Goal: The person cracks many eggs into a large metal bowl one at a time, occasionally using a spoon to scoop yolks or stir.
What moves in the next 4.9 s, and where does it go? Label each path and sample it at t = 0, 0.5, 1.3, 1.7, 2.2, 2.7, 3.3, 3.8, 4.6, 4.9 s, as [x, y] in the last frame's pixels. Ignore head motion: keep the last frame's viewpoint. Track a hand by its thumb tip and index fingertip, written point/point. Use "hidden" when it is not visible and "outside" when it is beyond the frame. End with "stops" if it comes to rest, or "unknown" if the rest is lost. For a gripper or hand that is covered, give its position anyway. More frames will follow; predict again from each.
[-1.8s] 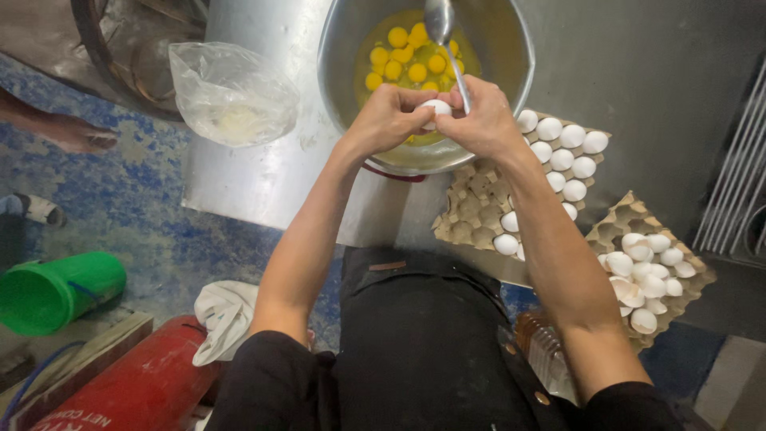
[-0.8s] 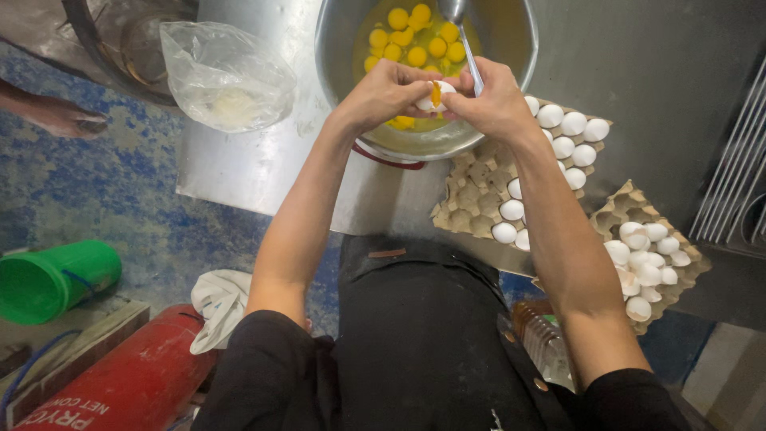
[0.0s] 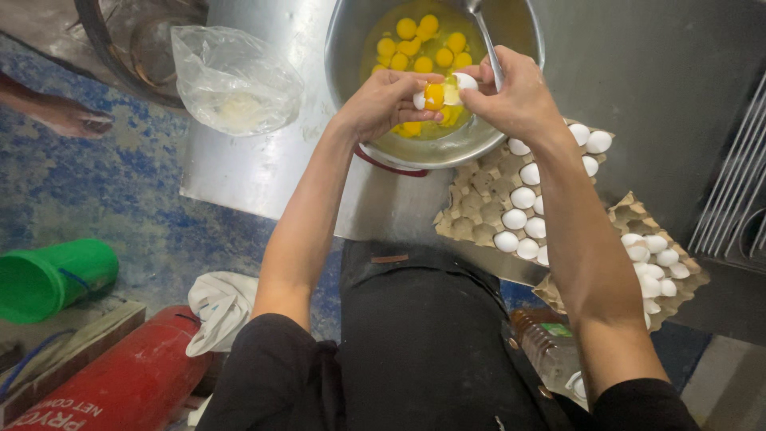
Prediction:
metal spoon: [485, 31] [491, 34] [498, 77] [492, 84] [487, 90] [482, 96] [464, 99] [453, 103] [422, 115] [415, 117]
white egg: [445, 91] [456, 87] [483, 125] [625, 248] hidden hidden hidden hidden hidden hidden
left hand: [420, 79]/[440, 81] [411, 75]/[429, 73] [480, 112]/[483, 100] [643, 260]/[634, 250] [610, 258]/[612, 234] [474, 229]/[479, 214] [460, 213]/[464, 199] [457, 210]/[459, 195] [454, 206]/[455, 192] [453, 206]/[453, 192]
right hand: [464, 91]/[487, 84] [473, 92]/[500, 85] [481, 145]/[490, 105] [742, 254]/[743, 271] [637, 196]/[635, 200] [468, 121]/[468, 122] [486, 109]/[487, 113] [477, 101]/[471, 100] [459, 108]/[447, 105] [448, 111]/[439, 108]

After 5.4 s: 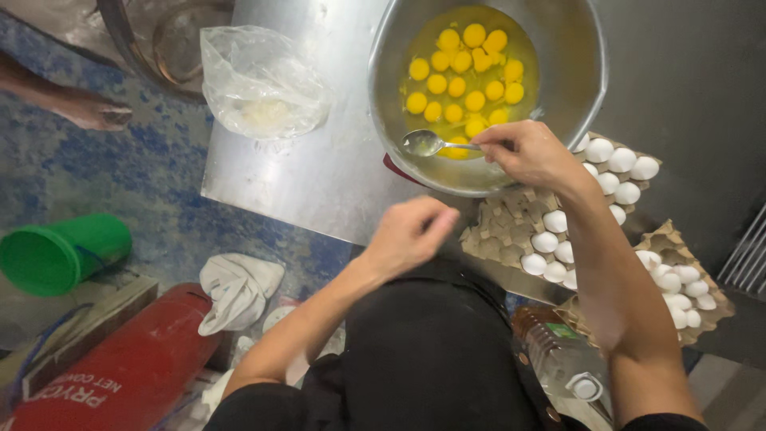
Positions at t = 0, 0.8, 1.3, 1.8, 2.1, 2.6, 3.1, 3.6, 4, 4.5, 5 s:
metal spoon: [446, 145] [476, 163] [619, 125] [548, 188] [676, 210] [588, 156] [559, 136] [512, 138] [512, 142] [518, 99] [528, 77]
white egg: [555, 221] [555, 221] [555, 221] [555, 221] [555, 221] [537, 202] [517, 214] [456, 127] [466, 122] [471, 139] [479, 128]
left hand: [454, 220]/[451, 217] [421, 175]/[438, 167] [443, 213]/[449, 210] [582, 288]/[591, 284] [659, 324]/[677, 318] [546, 213]/[544, 201] [518, 232]/[514, 196] [449, 130]/[444, 105] [460, 130]/[459, 108] [472, 144]/[467, 116] [475, 124]/[477, 103]
right hand: [490, 149]/[474, 143] [520, 179]/[512, 165] [651, 178]/[640, 164] [576, 225]/[571, 221] [690, 261]/[678, 252] [602, 194]/[595, 191] [566, 175]/[566, 168] [516, 176]/[517, 170] [507, 179]/[504, 173] [481, 150]/[504, 144] [494, 135]/[515, 130]

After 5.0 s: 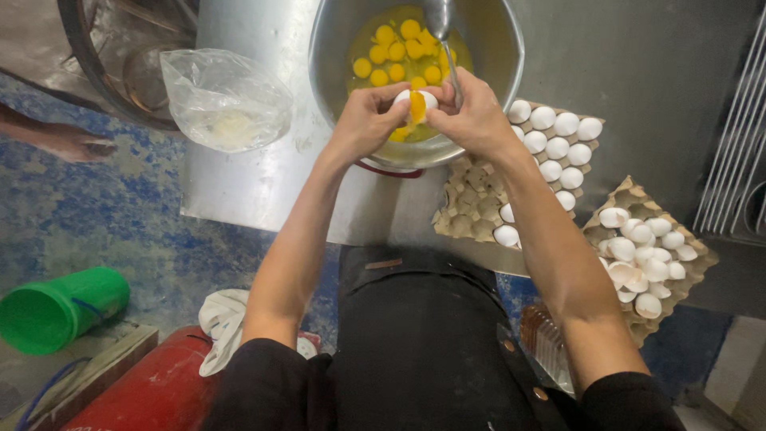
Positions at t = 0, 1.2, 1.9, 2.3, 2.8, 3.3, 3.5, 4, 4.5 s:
metal spoon: [446, 48] hidden outside [695, 247] [532, 153] [455, 65] [446, 55] [448, 36] [463, 37]
white egg: [415, 105] [637, 233] [708, 274] [696, 268] stops
white egg: [552, 107] [552, 107] [509, 100] [534, 127] [424, 107] [402, 104] [405, 103] [413, 92] [418, 89]
left hand: [409, 101]/[411, 84] [567, 189]/[557, 176] [499, 113]/[509, 89] [514, 137]/[516, 103] [420, 117]/[418, 89] [398, 116]/[401, 85] [402, 113]/[404, 81] [412, 94]/[413, 77] [402, 98]/[400, 74]
right hand: [427, 108]/[446, 100] [628, 229]/[656, 221] [738, 281]/[730, 283] [602, 207]/[595, 213] [496, 172]/[486, 167] [428, 114]/[438, 104] [417, 108]/[438, 110] [419, 100]/[440, 89] [437, 99]/[464, 92]

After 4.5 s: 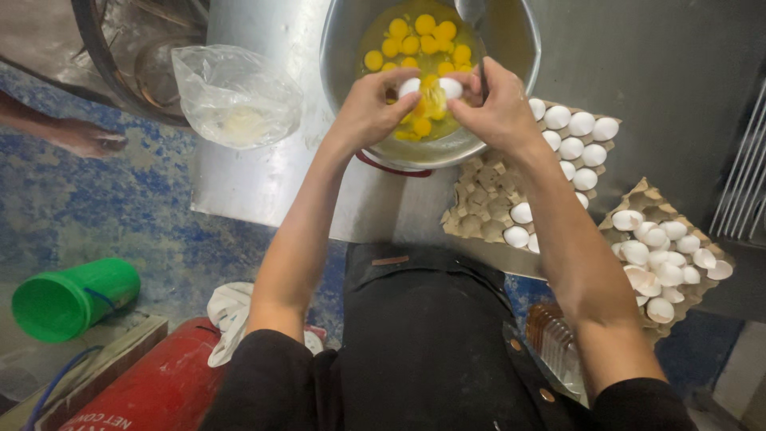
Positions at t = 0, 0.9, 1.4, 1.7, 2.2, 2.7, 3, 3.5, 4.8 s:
metal spoon: [478, 36] [684, 239] outside [728, 314] [622, 247] [441, 134] [493, 142] [446, 72] [452, 46]
white egg: [431, 89] [605, 239] [736, 312] [702, 301] hidden hidden hidden hidden hidden
white egg: [523, 136] [523, 136] [530, 136] [512, 133] [459, 124] [400, 112] [398, 104] [399, 113] [425, 99]
left hand: [415, 98]/[413, 74] [527, 201]/[523, 185] [513, 167]/[551, 141] [504, 151]/[523, 129] [467, 136]/[459, 108] [392, 111]/[397, 93] [389, 110]/[394, 92] [393, 114]/[400, 92] [412, 105]/[421, 91]
right hand: [450, 98]/[478, 91] [568, 241]/[583, 240] [695, 296]/[709, 313] [720, 294]/[707, 306] [547, 202]/[541, 199] [445, 161]/[446, 148] [467, 163]/[464, 157] [425, 116]/[435, 101] [448, 109]/[464, 101]

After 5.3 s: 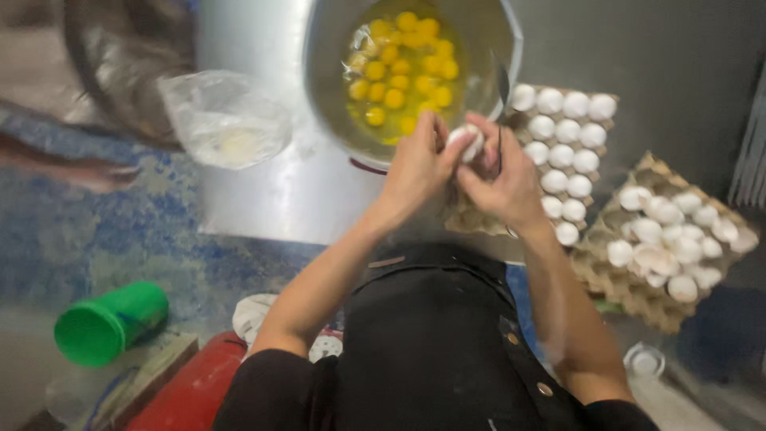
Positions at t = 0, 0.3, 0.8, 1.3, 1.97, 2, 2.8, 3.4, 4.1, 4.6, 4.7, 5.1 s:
metal spoon: [502, 108] [588, 226] [744, 295] [627, 243] [435, 157] [428, 157] [442, 106] [433, 76] [448, 68] [471, 97] [495, 121] [568, 198]
white egg: [467, 142] [544, 234] [692, 284] [707, 280] [725, 275] stops
white egg: [523, 97] [523, 97] [534, 103] [546, 151] [394, 131] [390, 132] [391, 120] [399, 125] [407, 124] [436, 131] [459, 147] [584, 258]
left hand: [468, 135]/[444, 135] [533, 216]/[525, 208] [519, 123]/[538, 103] [539, 162]/[531, 133] [391, 136]/[390, 111] [390, 137]/[390, 112] [390, 128]/[391, 101] [408, 130]/[411, 106] [403, 117]/[414, 107] [438, 125]/[420, 97] [462, 147]/[438, 134] [532, 215]/[526, 197]
right hand: [463, 171]/[480, 141] [537, 234]/[552, 227] [674, 277]/[706, 285] [751, 267]/[738, 274] [439, 180]/[440, 180] [432, 179]/[432, 178] [442, 134]/[441, 146] [411, 130]/[422, 114] [426, 123]/[453, 123] [451, 146]/[454, 106] [458, 167]/[465, 123] [554, 253]/[570, 244]

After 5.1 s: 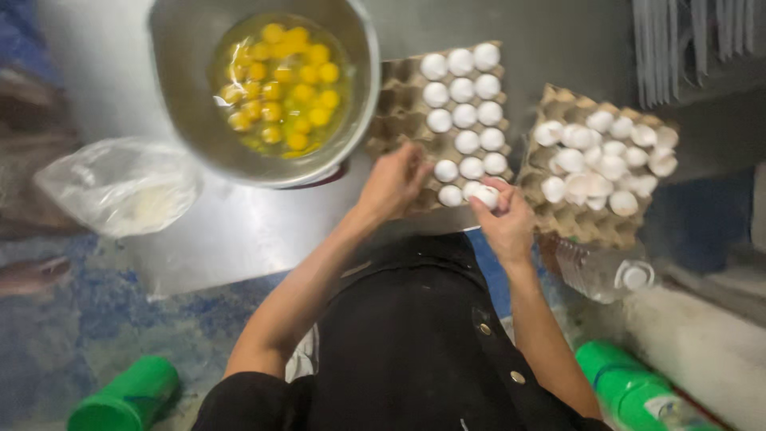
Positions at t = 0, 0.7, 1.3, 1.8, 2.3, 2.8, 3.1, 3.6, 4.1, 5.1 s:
metal spoon: [456, 142] [582, 193] [347, 133] [265, 143] [260, 137] [241, 66] [247, 68] [254, 61] [254, 54] hidden
white egg: [485, 196] [553, 219] [493, 238] [493, 238] [493, 238] hidden hidden hidden hidden hidden
white egg: [439, 120] [426, 120] [275, 115] [263, 115] [264, 118] [263, 111] [268, 117] [279, 115] [265, 88] [599, 212]
left hand: [433, 169]/[424, 153] [429, 134]/[420, 113] [249, 128]/[249, 102] [236, 132]/[237, 109] [245, 129]/[241, 106] [242, 119]/[243, 96] [249, 123]/[248, 102] [246, 115]/[266, 106] [237, 95]/[224, 89] [438, 68]/[416, 59]
right hand: [469, 198]/[483, 184] [538, 217]/[568, 210] [367, 167]/[372, 174] [290, 170]/[284, 158] [277, 157]/[279, 153] [243, 124]/[258, 110] [256, 129]/[274, 109] [270, 122]/[277, 105] [271, 104]/[269, 75] [584, 207]/[612, 213]

